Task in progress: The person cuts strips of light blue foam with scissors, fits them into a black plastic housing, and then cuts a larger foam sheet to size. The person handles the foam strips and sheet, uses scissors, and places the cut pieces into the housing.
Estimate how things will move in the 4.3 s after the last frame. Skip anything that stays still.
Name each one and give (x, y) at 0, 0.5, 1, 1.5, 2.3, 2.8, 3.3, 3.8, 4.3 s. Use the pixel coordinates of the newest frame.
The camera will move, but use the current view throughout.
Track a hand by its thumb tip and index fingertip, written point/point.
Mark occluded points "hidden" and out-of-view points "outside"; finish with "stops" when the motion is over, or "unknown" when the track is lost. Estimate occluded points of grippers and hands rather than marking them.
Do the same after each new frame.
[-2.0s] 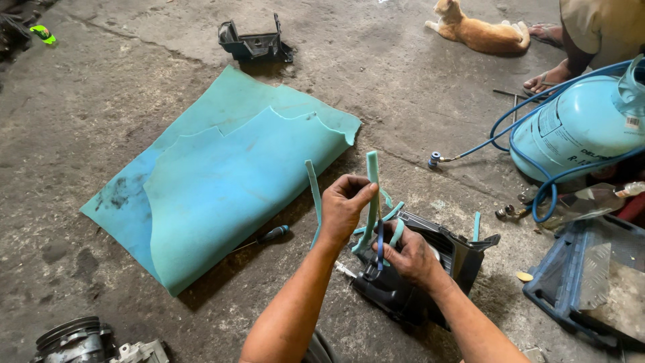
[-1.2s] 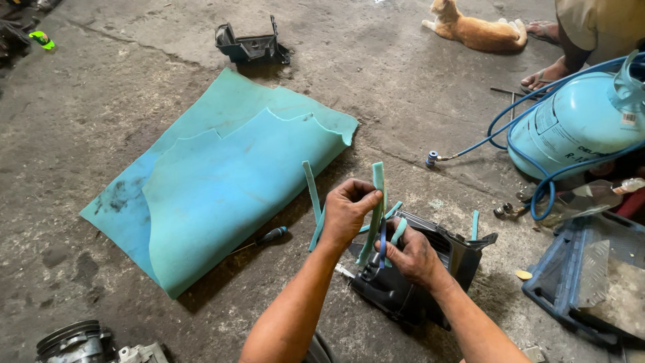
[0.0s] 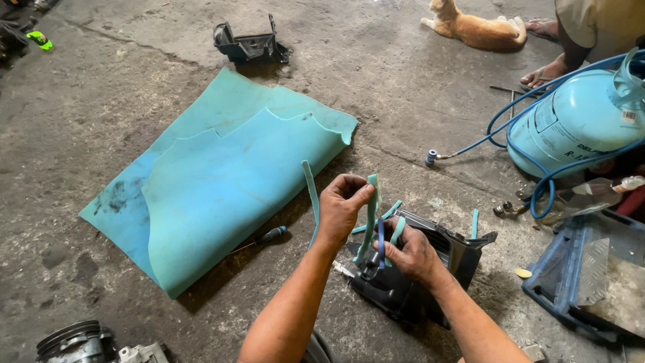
blue-handled scissors: (381, 230) (382, 229) (382, 226) (385, 224) (440, 199) (445, 272) (565, 331) hidden hidden
long light blue foam strip: (371, 219) (373, 225) (373, 225) (376, 226) (353, 210) (340, 217) (340, 252) (442, 330) outside
light blue foam offcut: (397, 232) (397, 231) (397, 232) (401, 228) (433, 230) (447, 257) (537, 253) hidden hidden
thin foam sliver: hidden hidden hidden (391, 192) (375, 211) (375, 211) hidden hidden hidden
left hand: (371, 189)/(367, 185) (378, 193)/(376, 186) (377, 193)/(376, 186) (379, 194)/(379, 187) (338, 169)/(337, 161) (329, 162)/(334, 164) (334, 175)/(347, 169) (425, 263)/(428, 248) (572, 338)/(563, 314)
right hand: (376, 244)/(378, 231) (376, 244)/(379, 232) (375, 242)/(378, 235) (379, 238)/(380, 229) (450, 203)/(418, 205) (453, 290)/(458, 275) outside/(617, 354) outside outside/(586, 304)

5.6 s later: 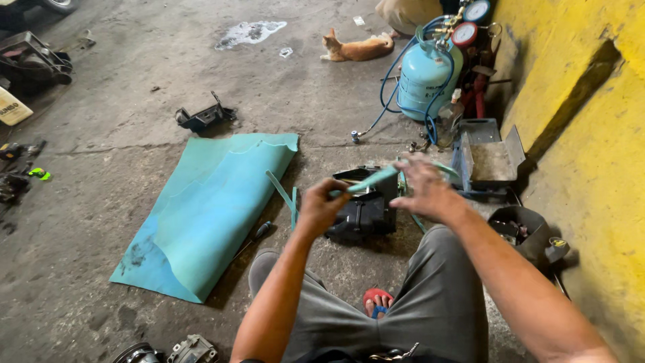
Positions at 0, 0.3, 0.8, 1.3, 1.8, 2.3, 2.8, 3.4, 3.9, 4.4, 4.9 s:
long light blue foam strip: (395, 169) (412, 222) (368, 186) (353, 186) (370, 173) (351, 188) (348, 184) (348, 183) (353, 183) (362, 185) (357, 182)
left hand: (347, 197)/(347, 190) (353, 205)/(351, 200) (322, 194)/(319, 191) (329, 192)/(325, 186) (334, 190)/(331, 190) (331, 190)/(327, 186) (339, 192)/(331, 184) (341, 189)/(336, 185) (339, 187)/(337, 185) (338, 188)/(336, 186) (341, 192)/(343, 190)
right hand: (394, 206)/(395, 163) (372, 204)/(370, 194) (362, 189)/(363, 180) (352, 189)/(352, 182) (362, 170)/(366, 169) (354, 194)/(353, 187) (354, 190)/(355, 184) (352, 188)/(354, 183) (358, 186)/(358, 180) (359, 192)/(372, 188) (360, 189)/(361, 185)

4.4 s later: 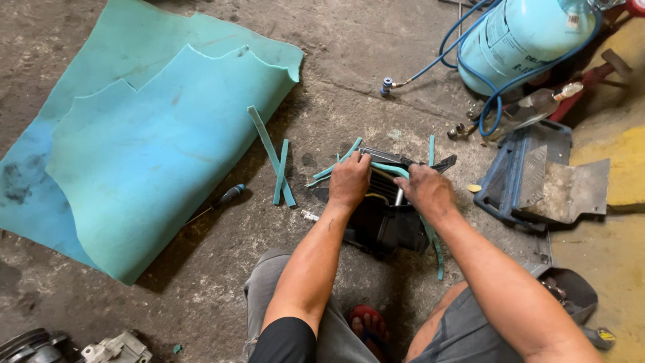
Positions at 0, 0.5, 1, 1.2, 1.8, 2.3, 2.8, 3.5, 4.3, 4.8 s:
long light blue foam strip: (403, 173) (397, 166) (402, 168) (404, 167) (411, 163) (420, 190) (416, 189) (422, 176) (415, 185) (414, 182)
left hand: (368, 166)/(366, 163) (372, 173)/(375, 171) (383, 173)/(376, 177) (387, 171)/(381, 170) (403, 176)/(392, 159) (409, 168)/(393, 159) (410, 166)/(391, 161) (409, 167)/(394, 159) (396, 170)/(386, 164) (384, 163)/(373, 157)
right hand: (397, 181)/(415, 180) (399, 178)/(401, 171) (403, 193)/(402, 171) (402, 191)/(402, 168) (403, 190)/(409, 163) (413, 202)/(439, 191) (416, 193)/(421, 192) (417, 185)/(424, 184) (415, 182)/(421, 172) (410, 181)/(415, 177)

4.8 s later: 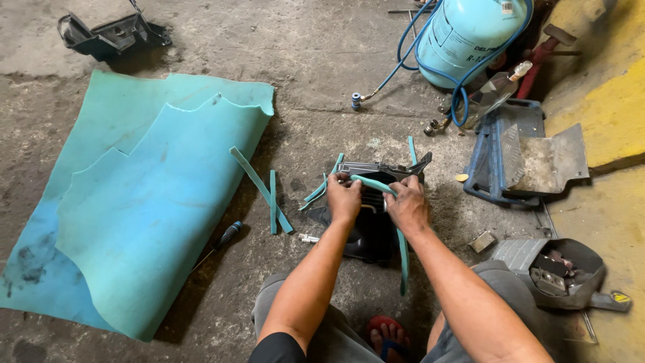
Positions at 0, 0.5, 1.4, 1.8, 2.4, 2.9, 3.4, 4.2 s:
long light blue foam strip: (390, 193) (384, 194) (366, 187) (367, 188) (368, 186) (367, 184) (369, 184) (391, 223)
left hand: (358, 180)/(347, 176) (359, 188)/(357, 181) (348, 191)/(345, 177) (349, 187)/(346, 176) (347, 186)/(341, 182) (347, 187)/(340, 183) (356, 184)/(355, 183) (352, 178)/(353, 179)
right hand: (385, 193)/(390, 187) (367, 200)/(381, 170) (360, 188)/(361, 179) (360, 187)/(362, 181) (359, 185)/(366, 181) (360, 183)/(365, 174) (363, 183)/(367, 171) (374, 181)/(384, 181)

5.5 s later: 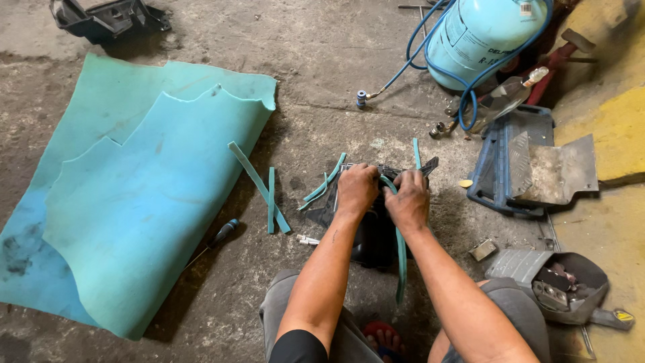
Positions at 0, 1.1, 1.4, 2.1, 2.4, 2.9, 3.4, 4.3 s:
long light blue foam strip: (394, 197) (401, 225) (401, 226) (400, 224) (400, 225) (401, 226) (400, 226) (400, 219)
left hand: (375, 177)/(376, 176) (376, 176)/(377, 176) (384, 183)/(385, 174) (384, 175)/(382, 177) (385, 175)/(383, 176) (384, 175)/(382, 176) (385, 174)/(383, 175) (394, 178)/(396, 176)
right hand: (385, 188)/(397, 183) (392, 180)/(398, 178) (392, 179)/(397, 177) (388, 194)/(400, 194) (390, 196)/(401, 197) (398, 185)/(403, 190) (400, 183)/(403, 184) (405, 189)/(415, 191)

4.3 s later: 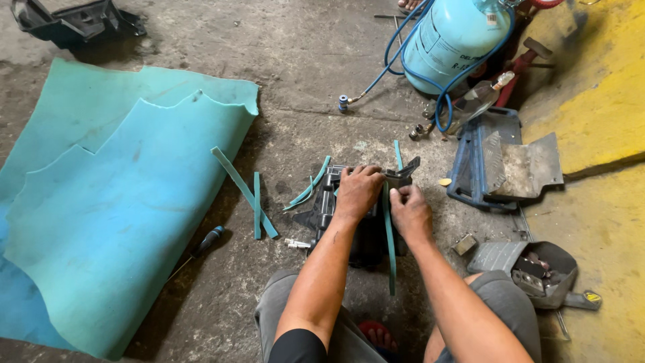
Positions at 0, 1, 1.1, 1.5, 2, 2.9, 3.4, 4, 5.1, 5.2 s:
long light blue foam strip: (388, 220) (390, 229) (390, 229) (387, 195) (388, 197) (388, 204) (390, 211) (391, 213) (395, 209) (391, 216)
left hand: (381, 180)/(383, 177) (382, 181)/(383, 179) (382, 181)/(382, 179) (382, 182)/(383, 179) (381, 181)/(382, 178) (381, 181)/(382, 179) (382, 182)/(383, 180) (382, 182)/(383, 180) (399, 214)/(400, 202) (394, 224)/(394, 208)
right hand: (392, 190)/(401, 192) (388, 215)/(389, 228) (387, 214)/(389, 224) (391, 215)/(388, 196) (384, 221)/(386, 208) (388, 213)/(396, 199) (389, 217)/(399, 208) (390, 220)/(398, 218) (398, 226)/(405, 223) (400, 224)/(407, 220)

